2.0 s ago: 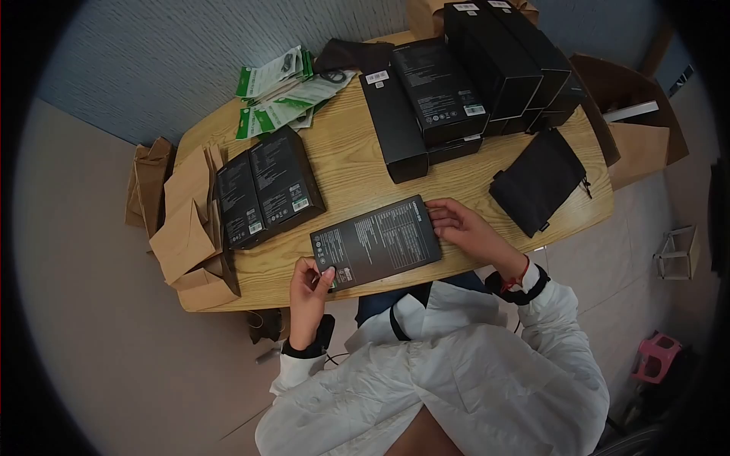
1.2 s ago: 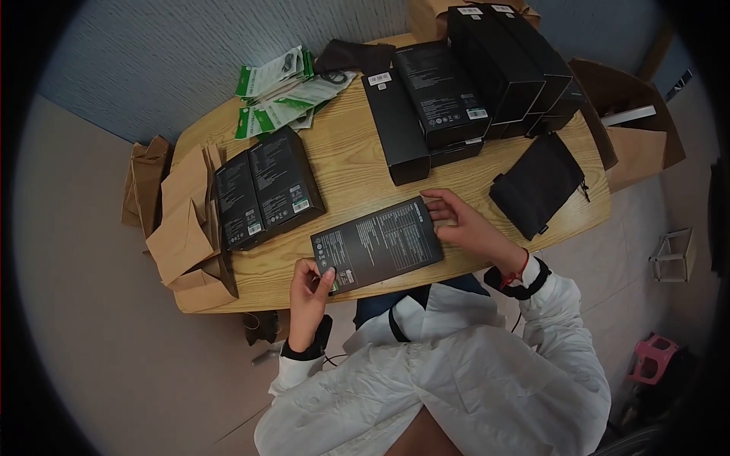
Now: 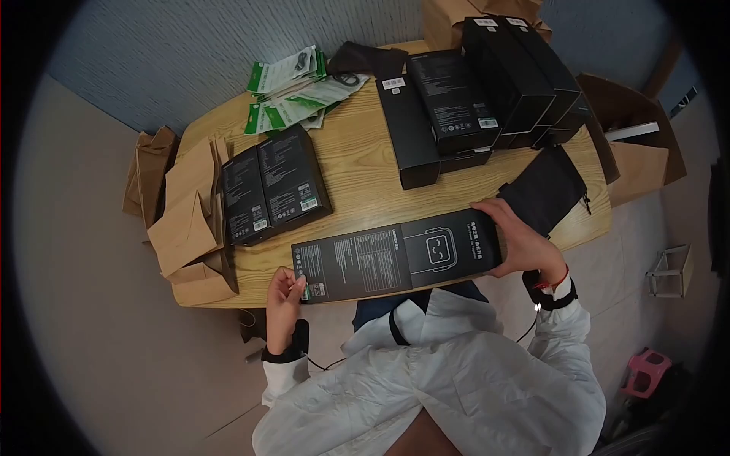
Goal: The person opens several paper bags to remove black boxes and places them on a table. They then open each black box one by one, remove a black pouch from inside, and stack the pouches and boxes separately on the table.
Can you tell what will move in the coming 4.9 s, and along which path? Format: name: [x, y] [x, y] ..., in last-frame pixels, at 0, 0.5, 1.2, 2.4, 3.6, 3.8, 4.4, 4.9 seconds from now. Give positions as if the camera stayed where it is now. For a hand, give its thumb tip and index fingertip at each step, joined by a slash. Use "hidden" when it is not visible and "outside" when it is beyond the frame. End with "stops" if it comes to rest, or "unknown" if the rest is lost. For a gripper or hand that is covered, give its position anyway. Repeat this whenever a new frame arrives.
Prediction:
black printed box sleeve: [350, 264] [336, 262] [306, 255] stops
black box with robot drawing: [446, 247] [448, 241] [447, 246] [448, 263] [450, 257] [445, 254] [433, 257] [430, 259]
left hand: [304, 278]/[296, 283] [289, 277]/[283, 280] [430, 283]/[422, 221] [419, 299]/[420, 236] [428, 298]/[421, 231] [417, 296]/[401, 217] [413, 275]/[379, 201] [396, 310]/[358, 230]
right hand: [486, 275]/[475, 205] [496, 270]/[488, 199] [484, 277]/[476, 203] [490, 296]/[471, 221] [493, 289]/[476, 214] [515, 278]/[521, 174] [478, 267]/[485, 260] [457, 271]/[436, 237]

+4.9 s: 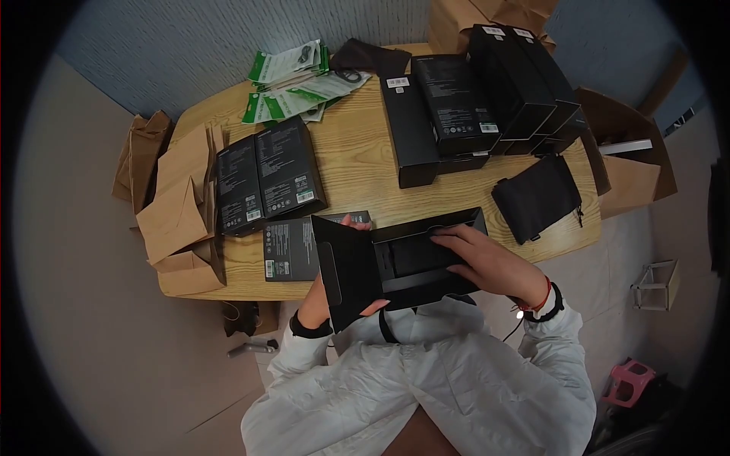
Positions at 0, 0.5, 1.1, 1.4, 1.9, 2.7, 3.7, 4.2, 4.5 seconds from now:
black box with robot drawing: [427, 258] [425, 254] [424, 252] [425, 262] [430, 251] hidden hidden [437, 240] [439, 241]
black drawstring pouch: [424, 255] [425, 255] [425, 265] [443, 232] [454, 201] [519, 189] [539, 196] stops
right hand: [452, 271]/[434, 236] [443, 269]/[443, 248] [442, 269]/[445, 251] [456, 238]/[440, 209] [468, 214]/[461, 189] [570, 162]/[551, 155] [511, 237]/[534, 181] [469, 248]/[474, 207] [473, 245]/[472, 212]

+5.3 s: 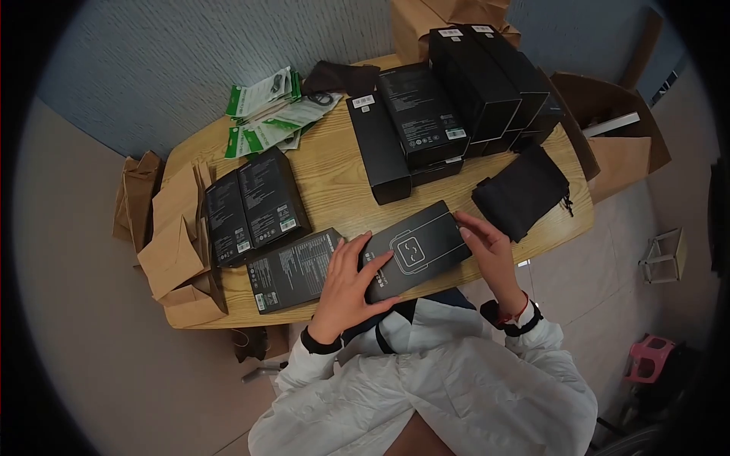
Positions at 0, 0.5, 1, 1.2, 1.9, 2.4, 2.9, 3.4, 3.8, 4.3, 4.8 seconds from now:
black printed box sleeve: [295, 270] [295, 270] [295, 270] [300, 274] [309, 281] [353, 277] [366, 272] [384, 272] [395, 270] [372, 270] [202, 210]
black box with robot drawing: [414, 251] [413, 251] [405, 259] [402, 237] [402, 260] [405, 267] hidden hidden hidden hidden hidden
left hand: [396, 298]/[390, 252] [394, 298]/[390, 254] [343, 304]/[310, 257] [255, 289]/[248, 279] [267, 289]/[262, 276] [328, 293]/[290, 260] [350, 309]/[331, 281] [326, 286]/[291, 260] [367, 308]/[349, 271] [339, 316]/[343, 294] [180, 246]/[200, 248]
right hand: [468, 230]/[462, 213] [457, 232]/[461, 200] [447, 277]/[428, 217] [437, 270]/[430, 207] [443, 288]/[423, 228] [392, 312]/[389, 239] [407, 323]/[408, 256] [423, 285]/[432, 226] [437, 284]/[443, 222] [422, 290]/[423, 227] [438, 269]/[436, 219]

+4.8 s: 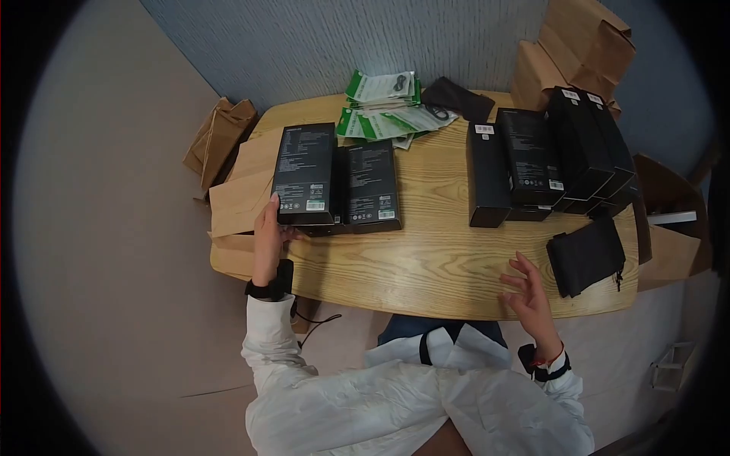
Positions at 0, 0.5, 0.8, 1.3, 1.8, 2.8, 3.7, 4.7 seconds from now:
black printed box sleeve: [488, 173] [488, 173] [488, 173] [485, 210] [494, 274] [466, 281] [470, 284] [466, 280]
left hand: [274, 195]/[291, 205] [403, 236]/[392, 205] [511, 218]/[518, 175] [479, 249]/[459, 200] [460, 307]/[458, 236] [425, 323]/[406, 258] [429, 320]/[419, 259] [424, 314]/[411, 274]
right hand: [506, 298]/[519, 253] [527, 253]/[540, 226] [511, 262]/[526, 226] [468, 284]/[500, 230] [522, 279]/[524, 253] [511, 293]/[511, 256] [508, 290]/[507, 255] [504, 303]/[512, 249]

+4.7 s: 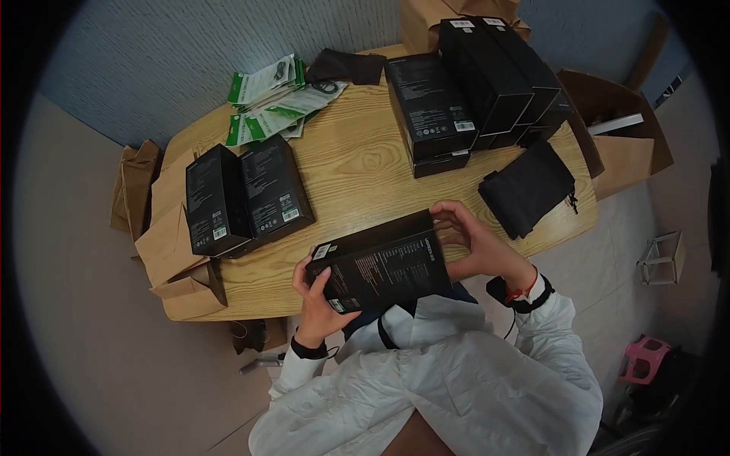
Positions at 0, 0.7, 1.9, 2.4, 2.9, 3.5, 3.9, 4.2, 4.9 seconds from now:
black printed box sleeve: [381, 266] [384, 270] [386, 265] [377, 265] [342, 271] [319, 277] [314, 284] [316, 277] [330, 264]
black box with robot drawing: hidden hidden hidden [440, 250] [427, 253] [424, 254] [420, 236] [421, 236] [436, 235]
left hand: [364, 303]/[329, 272] [367, 314]/[323, 259] [350, 295]/[330, 274] [328, 281]/[324, 286] [296, 283]/[291, 288] [271, 289]/[265, 295] [262, 287]/[259, 291] [265, 285]/[265, 288] [289, 280]/[278, 270]
right hand: [440, 272]/[430, 212] [450, 257]/[439, 228] [435, 294]/[427, 218] [433, 300]/[431, 207] [452, 281]/[441, 210] [478, 273]/[460, 206] [475, 230]/[462, 193] [427, 312]/[407, 288] [471, 242]/[487, 210]

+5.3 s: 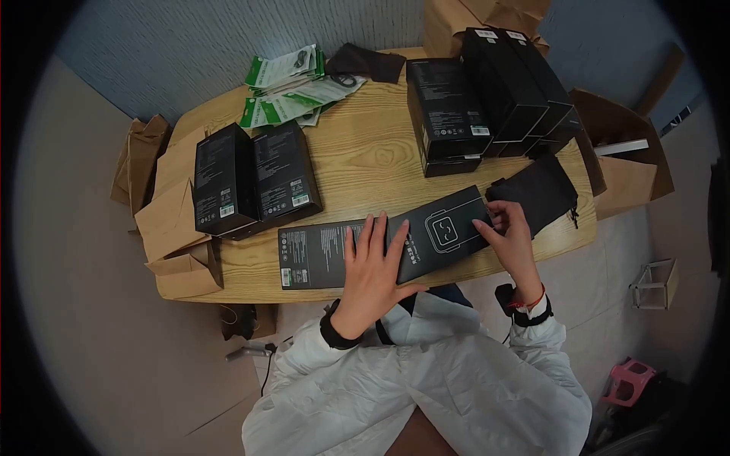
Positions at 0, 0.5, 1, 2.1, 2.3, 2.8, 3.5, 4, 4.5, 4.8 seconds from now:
black box with robot drawing: [440, 233] [448, 237] [445, 244] [430, 250] [429, 242] [432, 243] [443, 241] [436, 244] [426, 231] [427, 236]
left hand: [422, 289]/[405, 225] [430, 280]/[407, 218] [419, 289]/[398, 212] [401, 292]/[356, 214] [401, 291]/[352, 210] [404, 290]/[362, 213] [417, 287]/[412, 227] [415, 294]/[407, 235] [270, 265]/[267, 253] [270, 264]/[272, 251]
right hand: [478, 223]/[490, 206] [490, 223]/[491, 221] [504, 229]/[497, 203] [459, 263]/[452, 230] [460, 247]/[457, 202] [468, 213]/[478, 192] [495, 226]/[495, 206] [462, 245]/[476, 200] [457, 264]/[452, 199] [462, 265]/[454, 206]

